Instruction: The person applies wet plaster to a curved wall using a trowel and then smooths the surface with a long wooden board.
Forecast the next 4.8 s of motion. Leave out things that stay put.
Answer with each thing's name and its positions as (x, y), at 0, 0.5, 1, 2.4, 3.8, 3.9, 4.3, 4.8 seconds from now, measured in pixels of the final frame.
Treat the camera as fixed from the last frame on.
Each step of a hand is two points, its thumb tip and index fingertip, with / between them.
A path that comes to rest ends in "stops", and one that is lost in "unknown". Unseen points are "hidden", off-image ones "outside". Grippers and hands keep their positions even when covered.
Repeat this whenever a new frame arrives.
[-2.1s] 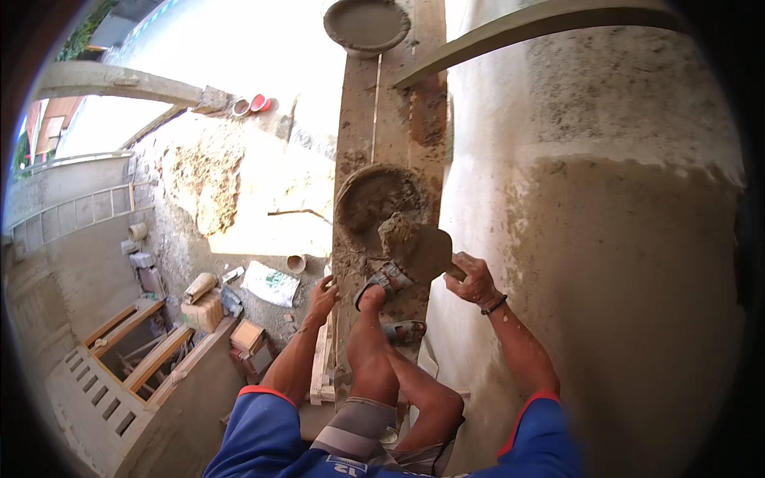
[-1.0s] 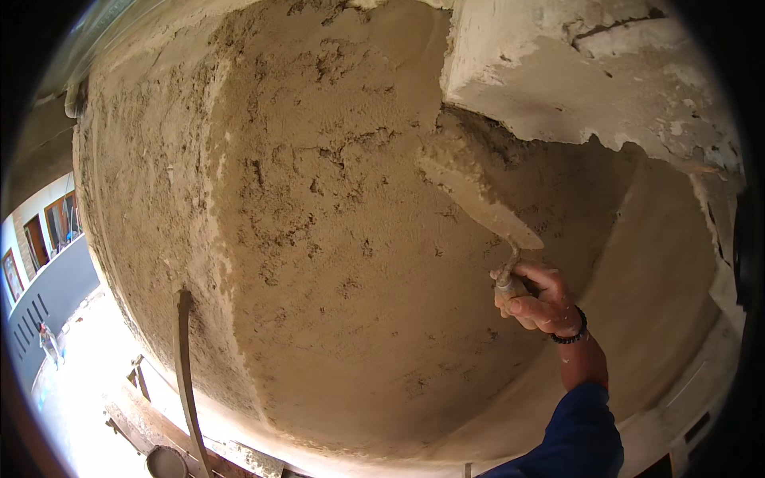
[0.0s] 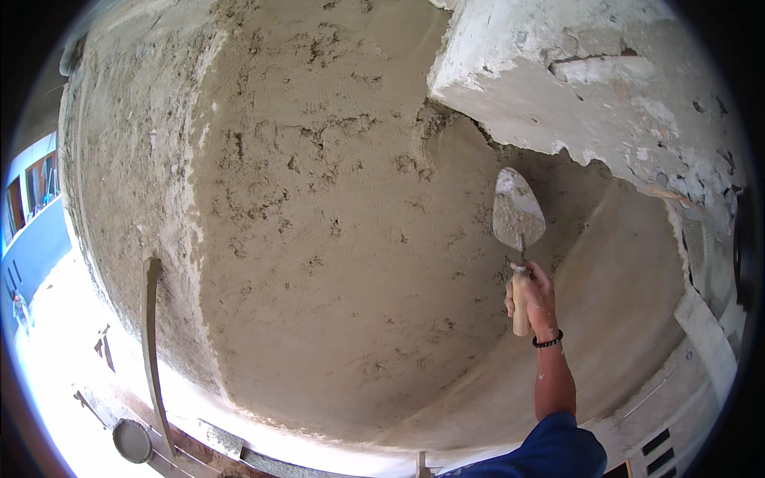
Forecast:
steel trowel with wooden handle: (520, 233) (471, 163) (491, 199) (483, 200) (439, 171) (456, 170) (512, 208) (467, 210)
left hand: (249, 454)/(246, 454) (254, 466)/(251, 466) (255, 474)/(252, 473) outside outside outside outside outside
right hand: (521, 274)/(511, 268) (490, 198)/(482, 203) (511, 226)/(494, 228) (501, 228)/(488, 238) (453, 200)/(444, 214) (476, 197)/(464, 211) (531, 234)/(515, 241) (485, 237)/(466, 242)

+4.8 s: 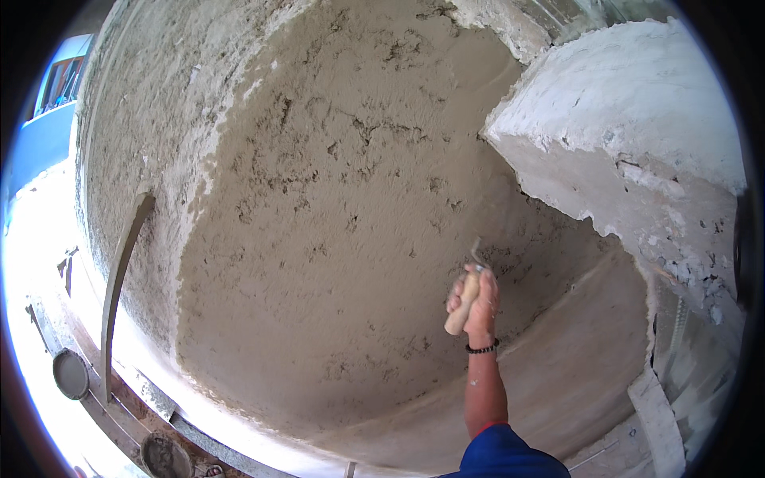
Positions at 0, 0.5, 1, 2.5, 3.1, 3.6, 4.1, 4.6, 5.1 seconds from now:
steel trowel with wooden handle: (478, 241) (321, 351) (317, 438) outside outside outside outside (344, 464) (293, 459)
left hand: (190, 468)/(185, 464) (187, 473)/(181, 468) outside outside (268, 471)/(264, 470) (280, 473)/(280, 471) outside (339, 476)/outside (288, 469)/(285, 477)
right hand: (488, 270)/(468, 271) (339, 377)/(337, 385) (331, 456)/(338, 449) outside outside outside outside outside outside

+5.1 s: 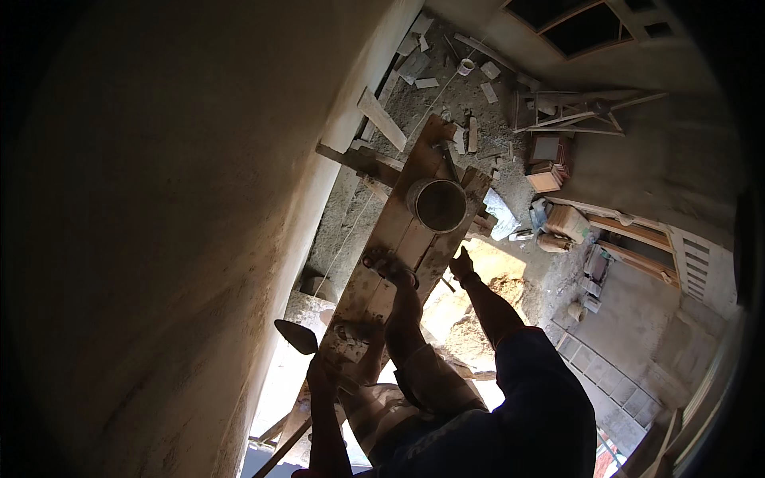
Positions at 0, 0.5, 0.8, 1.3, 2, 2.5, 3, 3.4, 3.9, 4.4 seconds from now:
steel trowel with wooden handle: (301, 342) (319, 347) (313, 357) (368, 339) (339, 338) (329, 350) (328, 358) (327, 357) (347, 340) (376, 333)
blue and white water bucket: (438, 204) (437, 199) (415, 203) (327, 282) (325, 386) (329, 389) (326, 389) (325, 386) (306, 352) (349, 259)
left hand: (317, 355)/(328, 360) (340, 357)/(346, 357) (336, 358)/(341, 355) (376, 331)/(383, 327) (335, 337)/(339, 328) (320, 351)/(325, 342) (318, 361)/(320, 351) (317, 360)/(322, 350) (345, 346)/(350, 336) (374, 332)/(381, 326)
right hand: (447, 258)/(455, 245) (454, 199)/(459, 195) (433, 188)/(433, 185) (324, 267)/(309, 254) (306, 386)/(300, 395) (316, 400)/(312, 399) (314, 401)/(309, 398) (310, 395)/(305, 393) (294, 348)/(284, 341) (334, 244)/(325, 256)

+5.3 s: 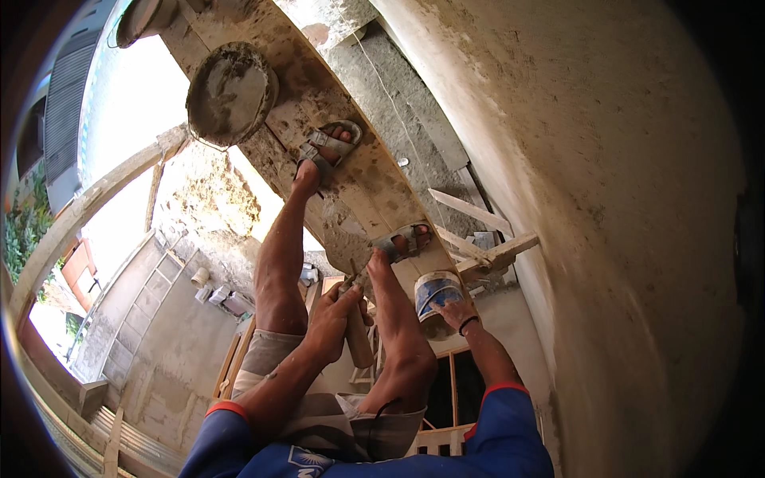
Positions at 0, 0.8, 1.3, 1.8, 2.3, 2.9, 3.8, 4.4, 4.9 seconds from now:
steel trowel with wooden handle: (348, 265) (341, 260) (320, 229) (249, 82) (214, 45) (239, 61) (248, 100) (224, 75) (237, 101)
blue and white water bucket: (439, 299) (430, 300) hidden hidden hidden (327, 312) (327, 312) hidden hidden
left hand: (356, 290)/(360, 292) (346, 286)/(351, 291) (335, 263)/(353, 263) (336, 237)/(347, 237) (336, 224)/(361, 227) (329, 215)/(359, 216) (358, 215)/(383, 216) (372, 236)/(390, 230) (377, 234)/(396, 227)
right hand: (444, 309)/(431, 302) (432, 314)/(426, 299) (352, 308)/(352, 275) (273, 106)/(287, 85) (241, 57)/(228, 48) (255, 76)/(257, 64) (276, 112)/(269, 102) (245, 83)/(242, 75) (248, 126)/(256, 110)

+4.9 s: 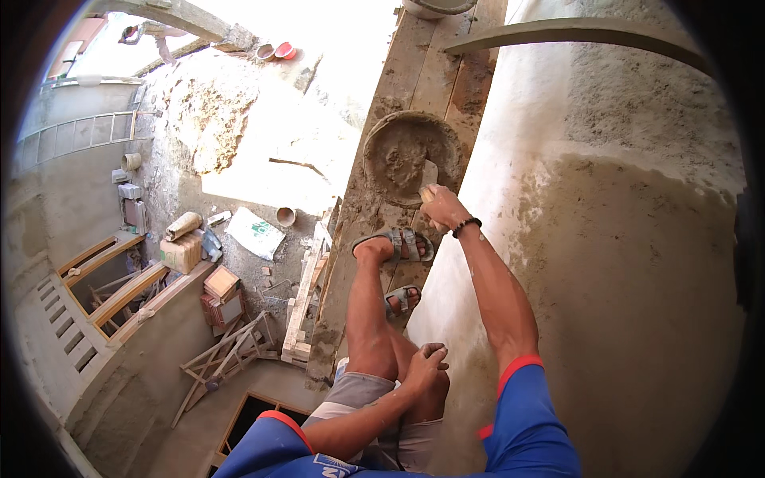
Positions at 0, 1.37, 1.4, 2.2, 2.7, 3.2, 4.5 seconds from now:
steel trowel with wooden handle: (428, 179) (431, 124) (433, 125) (452, 154) (433, 188) (434, 166) (421, 185)
left hand: (443, 349)/(441, 347) (431, 306)/(425, 300) (432, 305)/(426, 300) (431, 306)/(426, 302) (440, 315)/(436, 311) (438, 313)/(433, 308) (426, 303)/(426, 301)
right hand: (421, 208)/(425, 197) (454, 146)/(453, 145) (454, 143)/(454, 143) (466, 179)/(468, 176) (434, 197)/(439, 182) (442, 195)/(439, 175) (429, 206)/(430, 207)

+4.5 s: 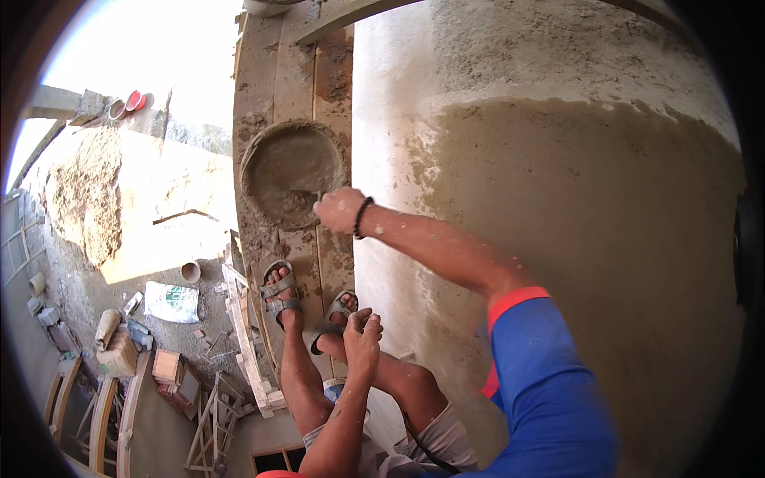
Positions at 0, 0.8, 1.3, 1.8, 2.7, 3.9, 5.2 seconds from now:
steel trowel with wooden handle: (313, 198) (321, 173) (321, 147) (335, 192) (324, 181) (321, 237) (316, 158)
left hand: (373, 316)/(370, 311) (276, 208)/(273, 199) (274, 208)/(270, 196) (276, 209)/(274, 199) (281, 222)/(271, 203) (267, 211)/(268, 193) (268, 200)/(256, 176)
right hand: (330, 217)/(331, 216) (349, 186)/(352, 184) (342, 158)/(345, 158) (344, 210)/(340, 200) (359, 199)/(344, 186) (351, 235)/(348, 217) (347, 178)/(341, 169)

